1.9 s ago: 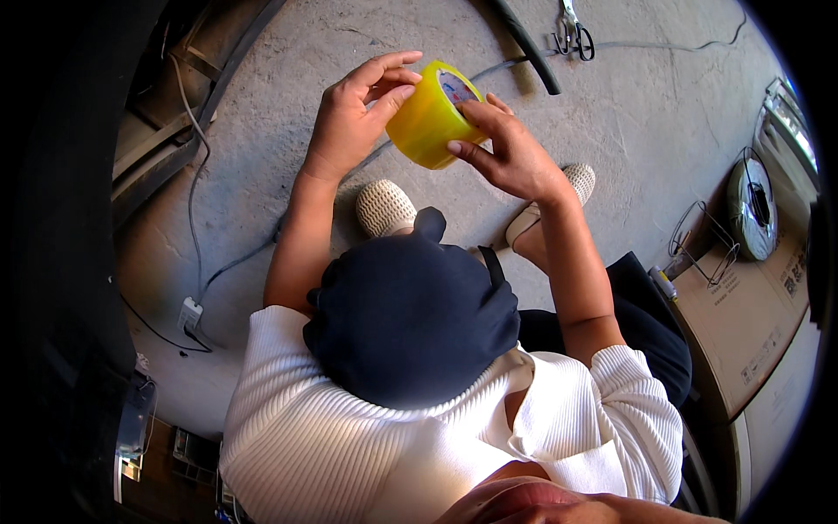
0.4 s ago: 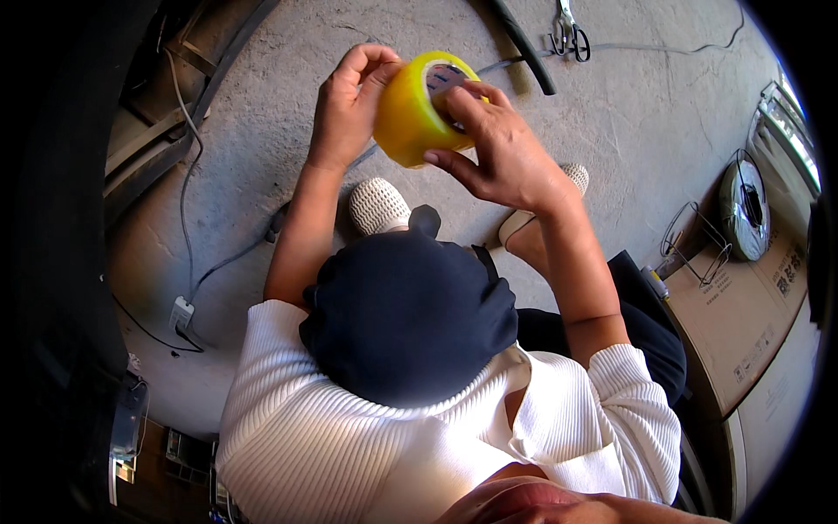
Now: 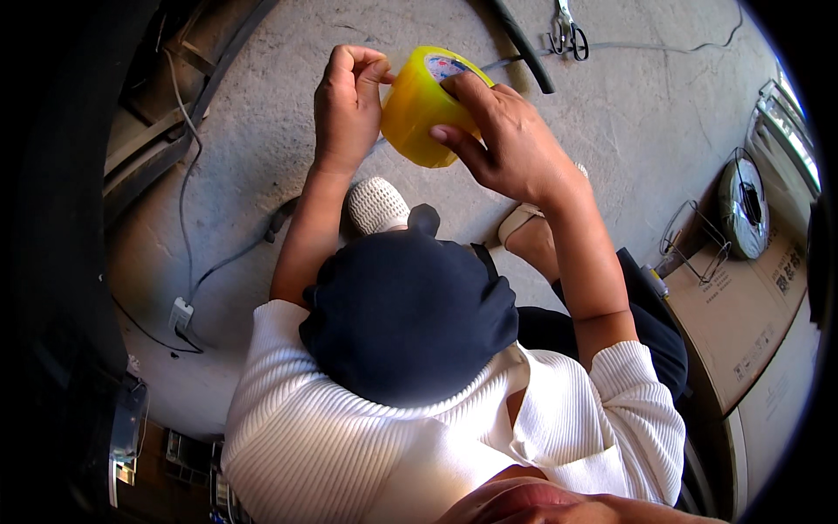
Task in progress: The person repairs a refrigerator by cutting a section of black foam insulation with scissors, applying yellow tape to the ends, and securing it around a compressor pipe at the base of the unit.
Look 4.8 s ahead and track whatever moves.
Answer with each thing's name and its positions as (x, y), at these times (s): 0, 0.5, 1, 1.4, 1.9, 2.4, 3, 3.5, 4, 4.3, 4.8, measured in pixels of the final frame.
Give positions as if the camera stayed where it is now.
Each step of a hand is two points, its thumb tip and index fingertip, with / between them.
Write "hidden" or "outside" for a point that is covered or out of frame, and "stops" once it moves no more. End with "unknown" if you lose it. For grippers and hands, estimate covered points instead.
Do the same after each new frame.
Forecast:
yellow tape roll: (433, 106) (445, 120) (403, 107) (444, 109) (443, 91) (453, 30) (534, 13) (503, 26) (479, 48) (481, 59) (481, 59)
left hand: (380, 58)/(375, 62) (390, 75)/(381, 51) (353, 56)/(352, 58) (364, 58)/(356, 62) (364, 43)/(365, 39) (408, 70)/(445, 73) (339, 48)/(370, 31) (389, 62)/(382, 39) (420, 86)/(404, 46) (418, 97)/(395, 58) (410, 106)/(391, 67)
right hand: (436, 131)/(449, 87) (448, 128)/(460, 97) (433, 137)/(432, 107) (452, 114)/(456, 87) (433, 96)/(451, 88) (476, 45)/(436, 43) (559, 46)/(521, 23) (528, 52)/(498, 39) (499, 64)/(472, 60) (508, 72)/(502, 88) (555, 27)/(573, 34)

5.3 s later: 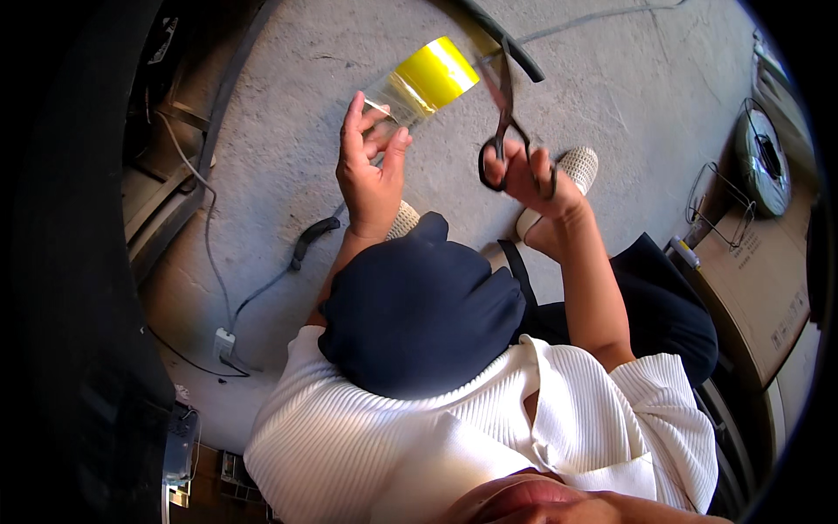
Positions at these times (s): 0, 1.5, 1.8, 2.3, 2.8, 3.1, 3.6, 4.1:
black-handled scissors: (505, 118) (415, 155) stops
left hand: (404, 133)/(359, 97) (389, 143)/(360, 116) (383, 142)/(358, 114) (389, 145)/(362, 115) (385, 146)/(356, 116) stops
right hand: (540, 154)/(493, 167) (434, 167)/(430, 201) (438, 167)/(435, 201) (439, 166)/(434, 197) (435, 169)/(415, 196) (435, 170)/(422, 197) (432, 173)/(420, 199) (431, 171)/(426, 203)

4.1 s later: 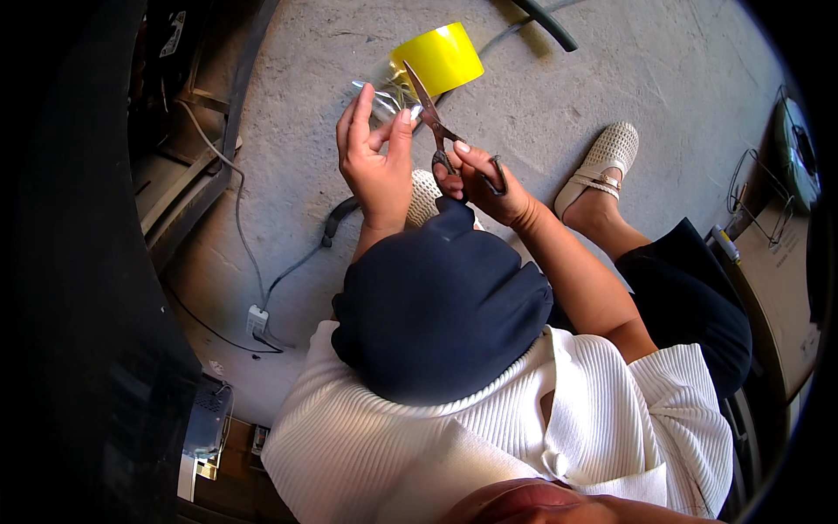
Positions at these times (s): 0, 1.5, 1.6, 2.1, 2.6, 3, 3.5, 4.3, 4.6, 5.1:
black-handled scissors: (435, 123) (411, 111) (407, 108) (403, 112) (409, 109) (411, 127) (516, 41) (545, 77) stops
piece of clear tape: hidden hidden hidden (373, 102) (324, 113) (310, 99) (334, 86) (271, 120) (265, 140) (231, 86)
left hand: (402, 116)/(369, 90) (392, 122)/(357, 98) (392, 122)/(357, 99) (391, 123)/(356, 100) (348, 127)/(308, 112) (318, 108)/(297, 95) (346, 96)/(319, 70) (197, 147)/(276, 110) (192, 162)/(264, 136) (162, 121)/(242, 58)
right hand: (457, 144)/(454, 178) (432, 114)/(420, 160) (428, 110)/(416, 155) (419, 116)/(421, 159) (429, 111)/(400, 161) (426, 165)/(413, 153) (513, 60)/(524, 35) (299, 101)/(291, 95) (294, 128)/(290, 124) (242, 70)/(242, 71)

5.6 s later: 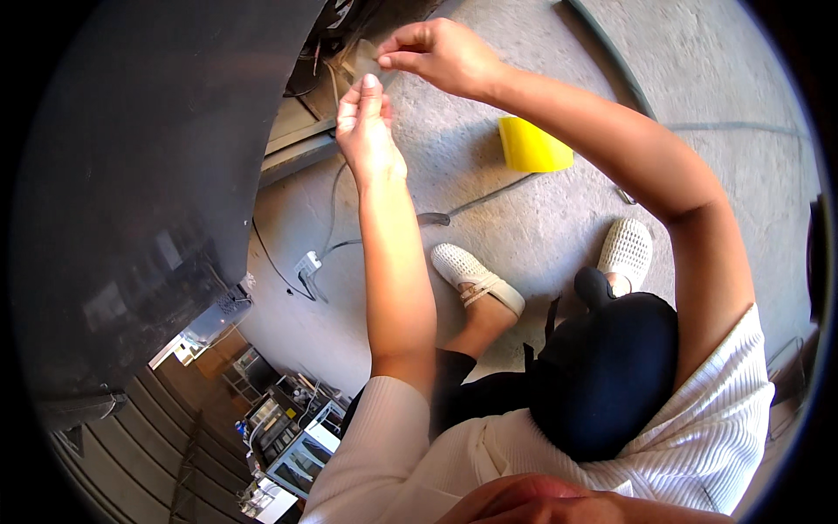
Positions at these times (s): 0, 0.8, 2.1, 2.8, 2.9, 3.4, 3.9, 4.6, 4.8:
piece of clear tape: (365, 60) (332, 40) hidden hidden hidden hidden hidden hidden hidden
left hand: (369, 79)/(366, 84) (327, 45)/(331, 45) (321, 37)/(329, 28) (311, 35)/(334, 13) (311, 36)/(334, 15) (317, 32)/(335, 15) (326, 34)/(341, 18) (331, 21)/(345, 3) (338, 26)/(351, 10)
right hand: (386, 64)/(385, 56) (330, 24)/(330, 12) (335, 6)/(342, 7) (330, 10)/(333, 10) (330, 9)/(334, 8) outside outside (326, 33)/(326, 28) (343, 34)/(339, 23)

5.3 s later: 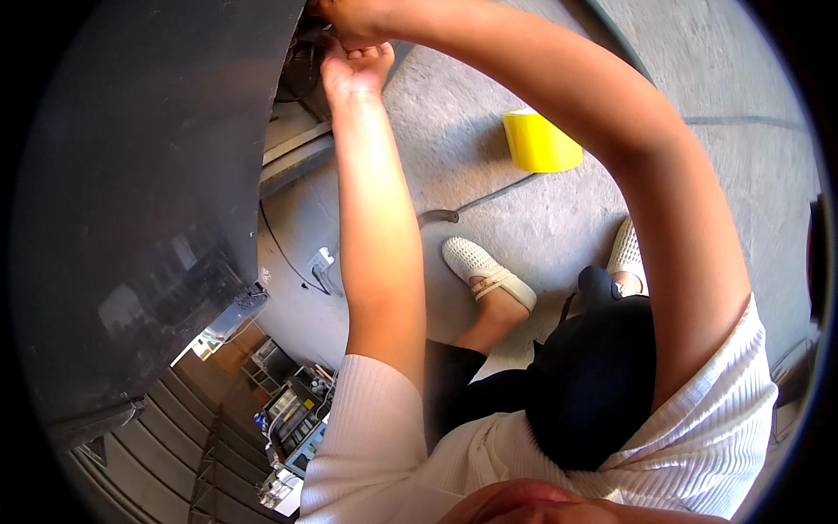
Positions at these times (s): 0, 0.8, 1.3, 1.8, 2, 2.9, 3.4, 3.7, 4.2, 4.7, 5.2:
long black foam tube: (617, 39) (617, 39) (617, 39) (617, 39) (617, 39) (617, 39) (622, 57) (603, 74) (548, 118) (509, 121) (522, 140)
left hand: (334, 36)/(339, 24) (324, 22)/(332, 6) (326, 48)/(323, 44) (317, 35)/(315, 18) (322, 28)/(303, 15) (347, 38)/(321, 21) (457, 103)/(449, 85) (477, 82)/(480, 65) (509, 80)/(507, 54) (488, 85)/(462, 59) (523, 106)/(510, 69)
right hand: (344, 31)/(328, 14) (340, 28)/(332, 14) (408, 68)/(384, 53) (435, 73)/(406, 65) (437, 77)/(411, 69) (468, 119)/(444, 106) (628, 91)/(645, 66) (626, 91)/(622, 85) (607, 117)/(585, 125) (602, 150)/(584, 133) (527, 93)/(516, 60)

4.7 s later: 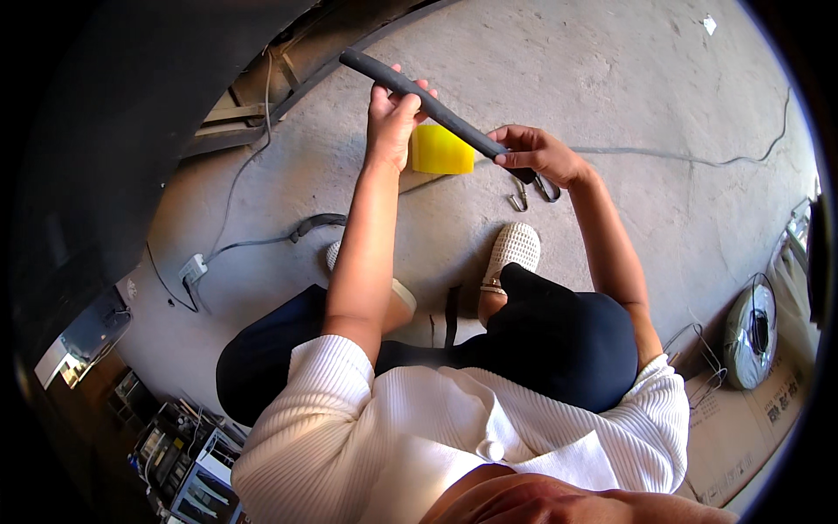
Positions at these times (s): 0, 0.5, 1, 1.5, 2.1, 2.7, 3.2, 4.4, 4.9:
long black foam tube: (440, 113) (466, 115) (437, 125) (384, 81) (413, 63) (432, 21) outside outside (398, 24)
left hand: (419, 92)/(400, 70) (446, 111)/(443, 82) (415, 98)/(419, 96) (361, 27)/(364, 33) outside/(364, 1) outside outside outside (369, 5)/(393, 5)
right hand: (499, 157)/(485, 143) (458, 96)/(451, 76) (436, 68)/(425, 84) (358, 6)/(366, 16) outside (428, 18)/outside outside (410, 3)/(423, 6) outside/(386, 8)

